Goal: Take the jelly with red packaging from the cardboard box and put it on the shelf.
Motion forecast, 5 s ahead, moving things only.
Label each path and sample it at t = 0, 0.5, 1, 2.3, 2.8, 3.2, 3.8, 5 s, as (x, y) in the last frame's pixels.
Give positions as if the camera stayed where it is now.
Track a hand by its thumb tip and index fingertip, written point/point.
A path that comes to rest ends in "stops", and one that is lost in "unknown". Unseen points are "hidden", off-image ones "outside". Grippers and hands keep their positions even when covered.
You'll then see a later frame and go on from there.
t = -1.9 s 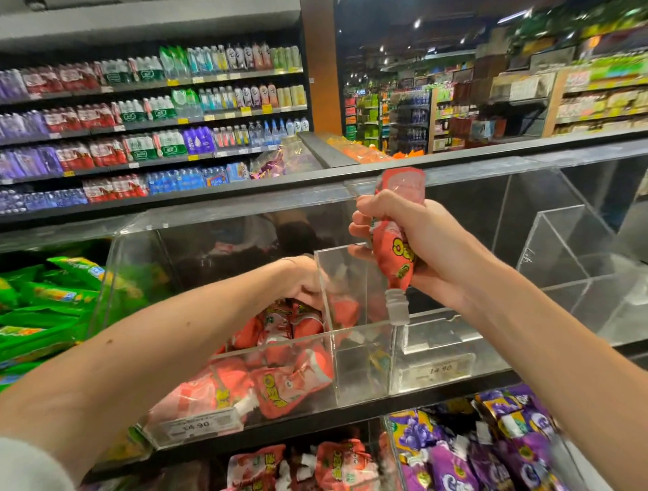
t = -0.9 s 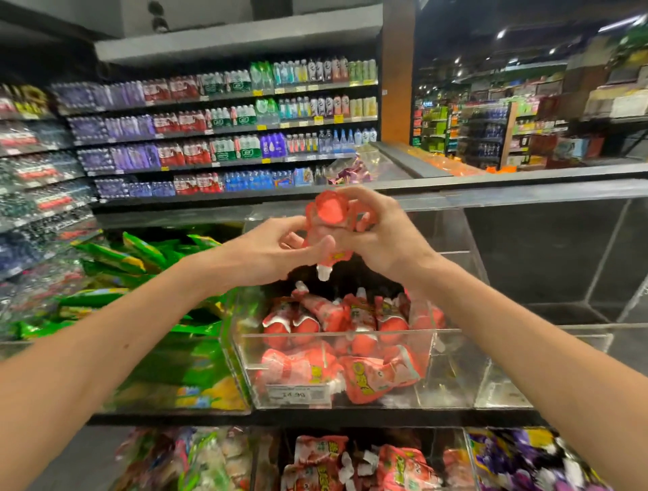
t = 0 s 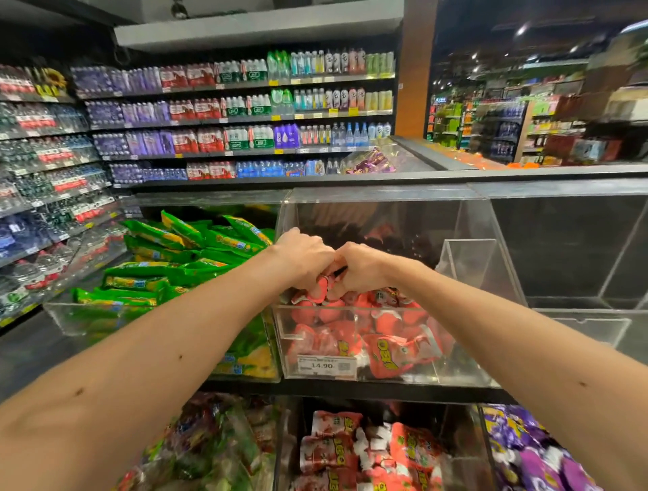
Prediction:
left hand: (323, 288)/(321, 265) (457, 314)/(441, 298) unknown
right hand: (330, 297)/(328, 287) (466, 364)/(465, 329) unknown

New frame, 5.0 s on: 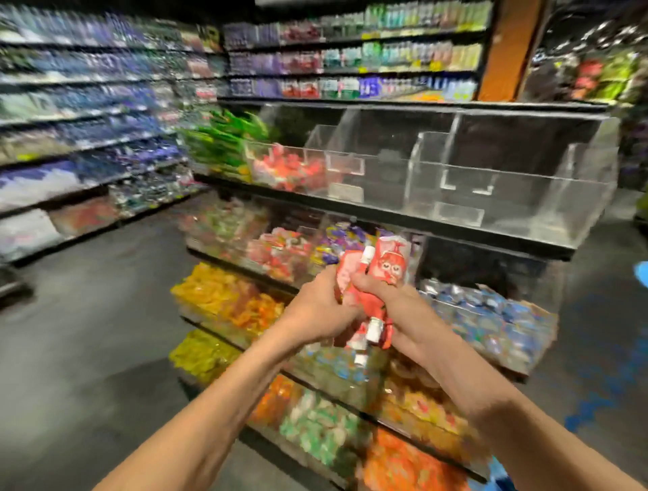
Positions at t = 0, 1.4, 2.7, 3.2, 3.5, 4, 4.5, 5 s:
bunch of red jelly pouches: (379, 283) (283, 136) (296, 118) (298, 119) (297, 113) (300, 103) (299, 110) (296, 111)
red jelly pouch: (350, 273) (252, 134) (279, 147) (250, 131) hidden hidden hidden hidden
red jelly pouch: hidden (260, 136) (269, 117) (273, 118) (263, 110) (283, 129) (291, 150) (283, 144)
left hand: (375, 307)/(355, 287) (256, 125)/(261, 102) (280, 151)/(284, 143) (271, 130)/(283, 100) (273, 126)/(284, 104) (291, 138)/(293, 136) (296, 156)/(307, 152) (290, 95)/(302, 105)
right hand: (349, 285)/(346, 278) (267, 122)/(273, 124) (285, 110)/(288, 113) (284, 106)/(293, 116) (288, 101)/(283, 110) (287, 96)/(294, 102) (285, 105)/(292, 110) (282, 103)/(288, 110)

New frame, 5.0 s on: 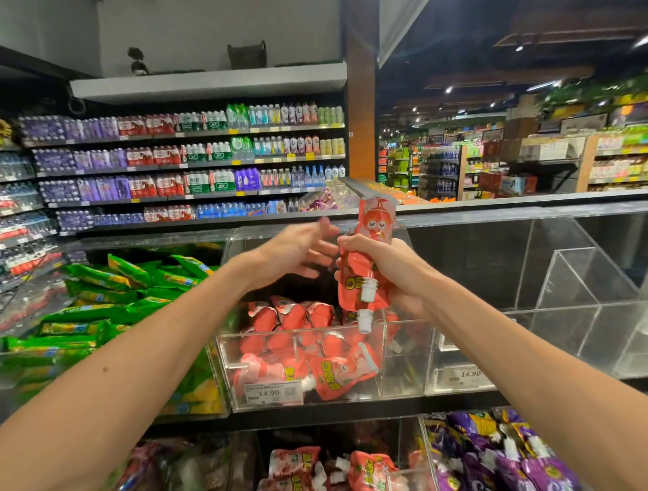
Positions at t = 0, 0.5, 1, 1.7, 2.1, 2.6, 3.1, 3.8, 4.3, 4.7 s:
bunch of red jelly pouches: (367, 255) (342, 236) (388, 208) (352, 244) (349, 271) (359, 302) (382, 302) hidden hidden hidden
red jelly pouch: (356, 285) (340, 274) (334, 258) (345, 310) (347, 312) hidden hidden hidden hidden hidden
left hand: (335, 225)/(343, 236) (349, 214)/(352, 222) (340, 251)/(343, 234) (335, 293)/(341, 299) (354, 265)/(355, 275) (364, 311)/(354, 283) (351, 268)/(351, 264) outside unknown
right hand: (336, 246)/(336, 253) (311, 250)/(319, 235) (396, 174)/(376, 209) (349, 258)/(347, 231) (357, 278)/(359, 273) (356, 284)/(361, 291) (361, 262)/(365, 258) outside unknown

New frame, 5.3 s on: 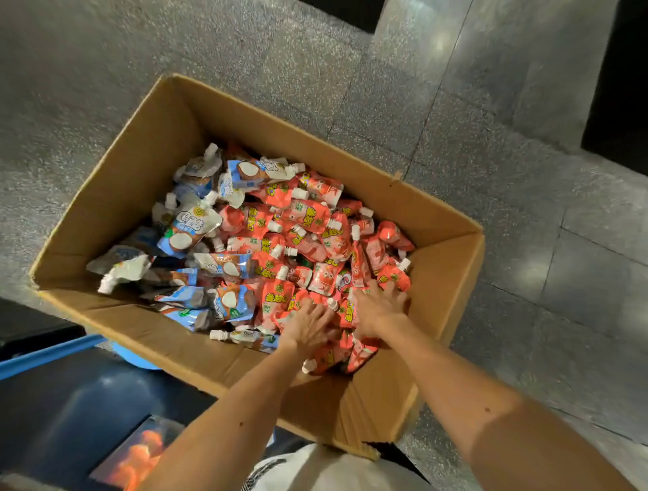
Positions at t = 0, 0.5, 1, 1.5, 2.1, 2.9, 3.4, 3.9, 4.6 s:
red jelly pouch: hidden hidden (270, 303) (259, 297) (231, 293) outside hidden hidden hidden
bunch of red jelly pouches: hidden hidden hidden hidden (314, 250) (271, 454) hidden hidden hidden
left hand: (314, 335)/(338, 324) (311, 337)/(320, 315) (281, 300)/(274, 269) (264, 268)/(253, 249) (232, 264)/(231, 259) outside unknown
right hand: (357, 336)/(358, 292) (360, 318)/(353, 313) (352, 263)/(373, 254) (290, 201)/(309, 208) (296, 254)/(307, 243) (162, 487)/(136, 412) unknown

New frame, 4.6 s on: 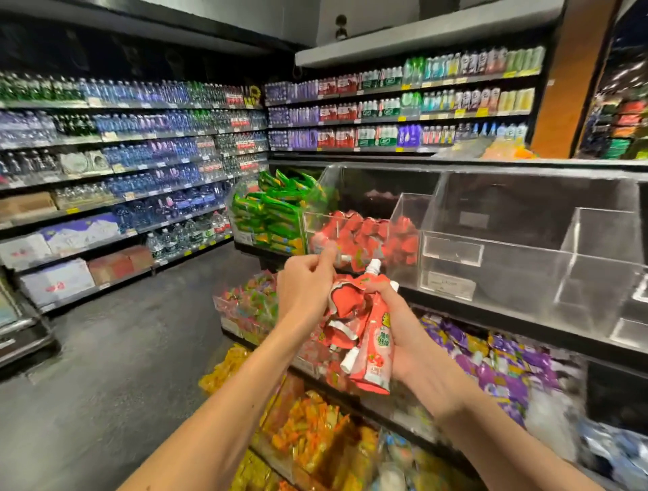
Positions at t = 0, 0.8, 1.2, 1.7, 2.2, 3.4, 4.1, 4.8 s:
red jelly pouch: (345, 309) (344, 180) (389, 192) (399, 223) (385, 214) hidden hidden hidden
red jelly pouch: (452, 284) (390, 188) (415, 190) (425, 190) (408, 191) (340, 210) hidden hidden
bunch of red jelly pouches: (374, 336) (404, 203) (427, 206) (436, 209) (420, 210) (366, 209) (354, 196) (374, 194)
left hand: (333, 237)/(324, 286) (359, 185)/(358, 178) (402, 200)/(404, 193) (409, 217)/(419, 219) (387, 185)/(397, 178) (333, 202)/(338, 201) (351, 205)/(358, 193) (338, 189)/(340, 170)
right hand: (357, 285)/(339, 296) (399, 168)/(392, 174) (416, 168)/(416, 179) (423, 170)/(427, 184) (408, 172)/(409, 185) (354, 178)/(359, 192) (349, 166)/(353, 181) (370, 196)/(389, 185)

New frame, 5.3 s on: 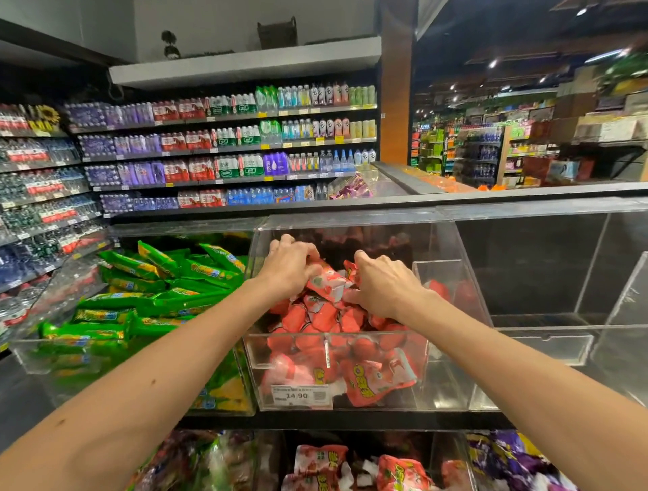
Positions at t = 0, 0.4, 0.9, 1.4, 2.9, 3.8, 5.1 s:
bunch of red jelly pouches: (353, 274) (352, 281) (339, 290) hidden hidden hidden hidden
red jelly pouch: (326, 280) (331, 290) (314, 292) hidden hidden hidden hidden
left hand: (320, 267)/(318, 255) (336, 296)/(335, 282) (313, 290)/(325, 275) (557, 461)/(531, 439) unknown
right hand: (344, 292)/(358, 260) (354, 303)/(356, 275) (337, 292)/(340, 287) outside unknown

